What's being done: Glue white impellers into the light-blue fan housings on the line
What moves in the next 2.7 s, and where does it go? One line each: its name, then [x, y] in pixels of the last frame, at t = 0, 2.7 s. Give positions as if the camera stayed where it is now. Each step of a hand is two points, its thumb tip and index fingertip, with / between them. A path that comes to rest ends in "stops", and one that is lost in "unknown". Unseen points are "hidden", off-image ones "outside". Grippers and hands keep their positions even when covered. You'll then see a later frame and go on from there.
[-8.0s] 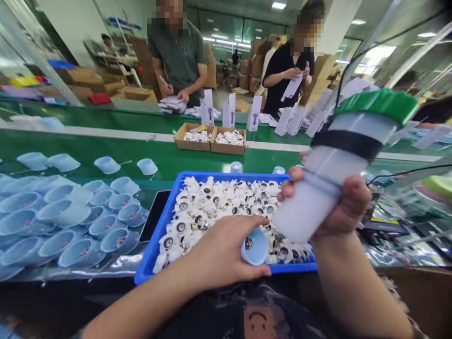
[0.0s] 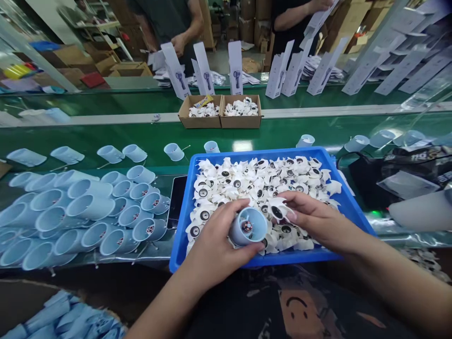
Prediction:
glue dispenser bottle with green lid: [425, 211] outside
light-blue fan housing: [249, 226] [273, 142]
right hand: [285, 214]/[273, 203] outside

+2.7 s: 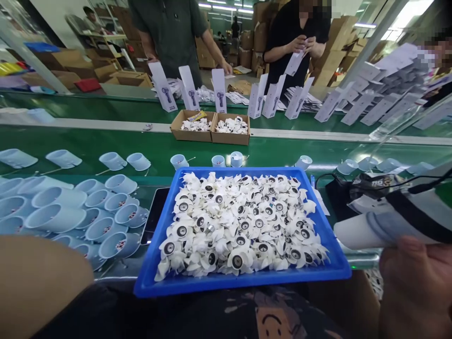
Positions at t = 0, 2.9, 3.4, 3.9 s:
glue dispenser bottle with green lid: [399, 218] [395, 239] stops
light-blue fan housing: [218, 161] [201, 211] [202, 215] [207, 219]
right hand: [395, 229]/[414, 209] [287, 233]/[277, 228] [280, 241]/[263, 237] [281, 233]/[271, 225]

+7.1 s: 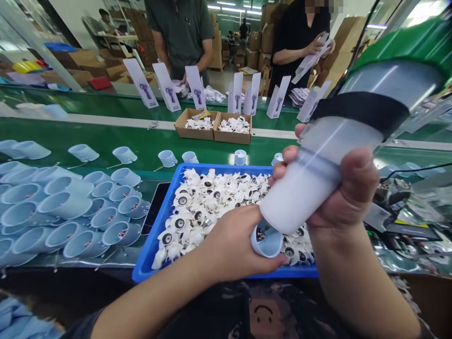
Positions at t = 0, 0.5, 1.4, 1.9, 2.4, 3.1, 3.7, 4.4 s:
glue dispenser bottle with green lid: [346, 137] [347, 147] [405, 216] stops
light-blue fan housing: [267, 239] [269, 242] [195, 207] [200, 209] [198, 216] [215, 221] [243, 232] [269, 234]
white impeller: hidden hidden hidden hidden [270, 262] [269, 265] [260, 223] hidden
left hand: [287, 260]/[273, 228] [284, 268]/[280, 228] [212, 214]/[204, 193] [214, 218]/[207, 196] [217, 227]/[209, 200] [230, 233]/[224, 207] [247, 249]/[252, 214] [262, 233]/[287, 217]
right hand: [356, 142]/[301, 128] [360, 152]/[310, 132] [278, 241]/[261, 234] [289, 264]/[259, 258] [280, 258]/[262, 265] [275, 266]/[262, 263] [264, 232]/[261, 220] [274, 234]/[274, 228]

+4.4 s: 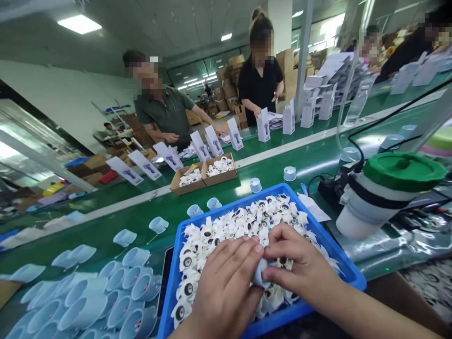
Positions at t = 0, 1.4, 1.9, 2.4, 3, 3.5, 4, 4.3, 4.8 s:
glue dispenser bottle with green lid: [381, 193] [381, 193] [391, 221] [319, 212] [264, 219] [341, 205] [378, 198] stops
light-blue fan housing: [260, 271] [228, 194] [222, 206] stops
light-blue fan housing: [214, 203] hidden [185, 208] [255, 290] [269, 295] [213, 265] [197, 260] [194, 263] [196, 265]
left hand: [252, 273]/[263, 250] [234, 192]/[231, 186] [194, 215]/[185, 197] [244, 326]/[253, 273] [281, 329]/[263, 288] [224, 280]/[214, 247] [209, 264]/[198, 248] [206, 266]/[195, 250] [208, 268]/[198, 250]

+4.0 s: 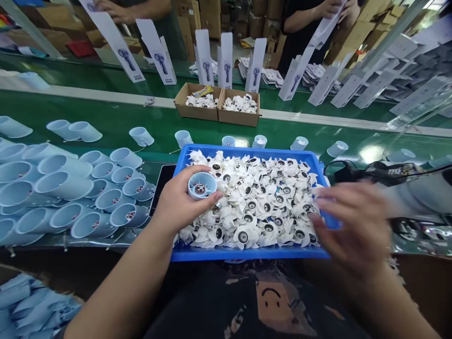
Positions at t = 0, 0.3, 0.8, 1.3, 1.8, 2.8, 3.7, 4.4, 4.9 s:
glue dispenser bottle with green lid: [420, 198] [420, 198] [420, 198] [420, 198] [420, 198] [420, 198] hidden [443, 92] [409, 179]
light-blue fan housing: [202, 186] [198, 187] [201, 188] [202, 187] [252, 213] [275, 140] stops
light-blue fan housing: [228, 141] [228, 141] [228, 141] [228, 141] [228, 141] hidden [262, 207] [275, 225] [196, 184]
white impeller: hidden hidden hidden [271, 227] [273, 206] hidden hidden hidden hidden
left hand: [223, 193]/[211, 174] [219, 193]/[207, 174] [220, 196]/[210, 176] [219, 199]/[207, 171] [257, 230]/[263, 197] [253, 130]/[249, 127] [273, 225]/[278, 200] [292, 240]/[288, 215] [210, 190]/[203, 172]

